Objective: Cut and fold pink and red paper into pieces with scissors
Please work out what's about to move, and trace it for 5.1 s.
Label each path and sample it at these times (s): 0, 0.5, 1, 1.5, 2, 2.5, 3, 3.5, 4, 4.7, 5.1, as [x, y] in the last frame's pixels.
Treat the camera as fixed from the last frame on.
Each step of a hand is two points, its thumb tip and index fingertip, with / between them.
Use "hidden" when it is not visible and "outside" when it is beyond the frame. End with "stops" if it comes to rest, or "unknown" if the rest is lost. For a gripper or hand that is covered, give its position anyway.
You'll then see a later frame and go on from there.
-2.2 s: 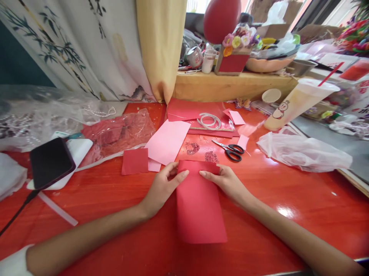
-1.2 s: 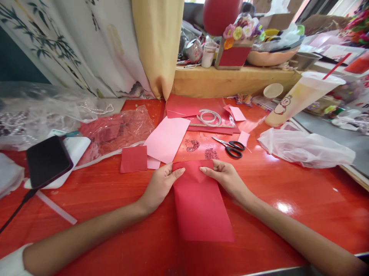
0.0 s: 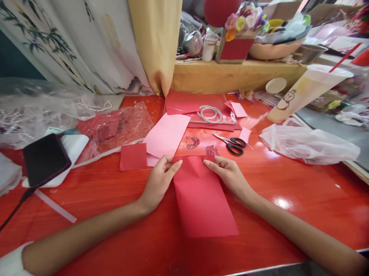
large red paper sheet: [204, 197] [202, 196] [203, 196] [205, 211] [188, 223] [203, 181] [209, 177] [195, 221] [198, 192] [226, 163] [196, 223]
left hand: [181, 162]/[179, 166] [178, 162]/[177, 169] [180, 162]/[177, 168] [187, 169]/[181, 176] [189, 172]/[184, 178] [188, 171]/[185, 180] [188, 174]/[183, 184] [191, 175]/[191, 178] [188, 172]/[186, 179] [186, 174]/[182, 183] [191, 173]/[188, 178]
right hand: [207, 162]/[204, 167] [206, 162]/[204, 168] [206, 163]/[205, 169] [201, 166]/[196, 159] [189, 164]/[190, 169] [209, 144]/[211, 150] [212, 142]/[214, 147] [190, 171]/[191, 176] [201, 153]/[202, 157] [231, 133]/[231, 137] [190, 171]/[189, 176]

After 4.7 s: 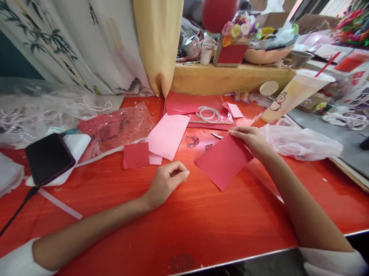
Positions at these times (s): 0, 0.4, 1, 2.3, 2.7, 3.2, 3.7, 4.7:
large red paper sheet: [224, 159] [198, 214] [198, 200] [201, 212] [212, 178] [216, 183] [191, 145] [191, 151]
left hand: [189, 170]/[185, 178] [193, 169]/[190, 174] [192, 170]/[189, 176] [193, 171]/[191, 177] [194, 175]/[191, 182] [198, 178]/[195, 164] [180, 156]/[180, 158] [182, 168]/[189, 145]
right hand: [229, 132]/[229, 136] [191, 167]/[190, 172] [197, 158]/[199, 164] [191, 167]/[192, 172] [211, 142]/[213, 148] [208, 147]/[208, 152] [213, 138]/[203, 141] [198, 156]/[189, 146]

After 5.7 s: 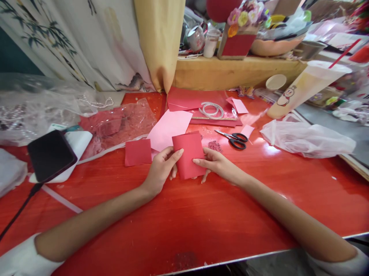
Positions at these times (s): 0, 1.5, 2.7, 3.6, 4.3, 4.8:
large red paper sheet: [189, 155] [198, 185] [205, 171] [204, 176] [211, 179] [197, 158]
left hand: [183, 152]/[184, 156] [195, 168]/[186, 179] [196, 168]/[181, 180] [194, 168]/[189, 175] [192, 179]/[209, 178] [177, 168]/[195, 149]
right hand: [194, 162]/[188, 156] [196, 161]/[194, 157] [205, 147]/[207, 154] [203, 149]/[208, 159] [205, 153]/[206, 158] [206, 152]/[204, 137]

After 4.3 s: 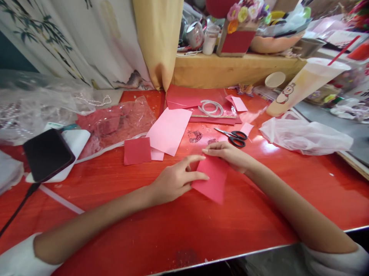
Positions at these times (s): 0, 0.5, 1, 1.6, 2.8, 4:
large red paper sheet: [211, 177] [198, 156] [192, 146] [191, 142] [186, 135] [194, 151]
left hand: [192, 178]/[209, 176] [177, 166]/[196, 147] [182, 150]/[184, 148] [190, 161]/[181, 137] [175, 143]/[169, 149] [178, 144]/[179, 132]
right hand: [205, 151]/[206, 156] [206, 150]/[204, 135] [194, 159]/[190, 163] [196, 158]/[189, 154] [202, 150]/[207, 163] [199, 176]/[209, 172]

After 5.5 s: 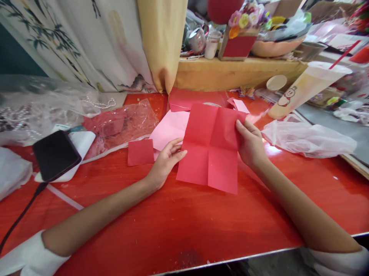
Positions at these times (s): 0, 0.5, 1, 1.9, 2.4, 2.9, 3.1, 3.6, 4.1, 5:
large red paper sheet: [210, 148] [211, 157] [204, 151] [204, 163] [202, 162] [197, 167] [194, 167] [193, 157] [194, 161] [193, 163]
left hand: [186, 152]/[184, 140] [189, 155]/[191, 147] [184, 151]/[186, 143] [181, 151]/[183, 148] [185, 156]/[185, 142] [188, 153]/[186, 157] [185, 151]/[185, 146] [190, 158]/[195, 151] [182, 161]/[192, 160] [188, 155]/[195, 152]
right hand: [240, 122]/[230, 117] [232, 126]/[222, 121] [216, 139]/[210, 138] [216, 150]/[211, 145] [213, 146]/[204, 136] [208, 146]/[194, 156] [202, 162]/[198, 164] [204, 157]/[195, 149] [201, 152]/[192, 144] [200, 153]/[190, 155]

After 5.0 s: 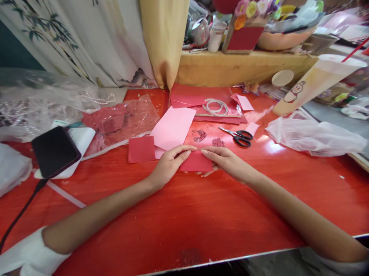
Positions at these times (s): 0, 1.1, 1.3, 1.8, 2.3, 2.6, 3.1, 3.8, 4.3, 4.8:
large red paper sheet: [196, 161] [189, 150] [194, 158] [193, 159] [194, 162] [194, 163] [194, 165] [196, 166] [192, 165] [194, 159]
left hand: [190, 152]/[197, 149] [192, 154]/[192, 159] [191, 153]/[197, 156] [188, 162]/[195, 138] [191, 166]/[202, 145] [195, 170]/[204, 146] [192, 168]/[204, 147] [192, 153]/[189, 162] [188, 149]/[186, 160] [193, 155]/[190, 161]
right hand: [203, 151]/[192, 152] [205, 150]/[211, 163] [205, 152]/[209, 164] [198, 162]/[194, 169] [200, 160]/[188, 160] [200, 161]/[187, 164] [202, 157]/[189, 164] [203, 153]/[195, 163] [194, 167]/[190, 170] [194, 166]/[189, 165]

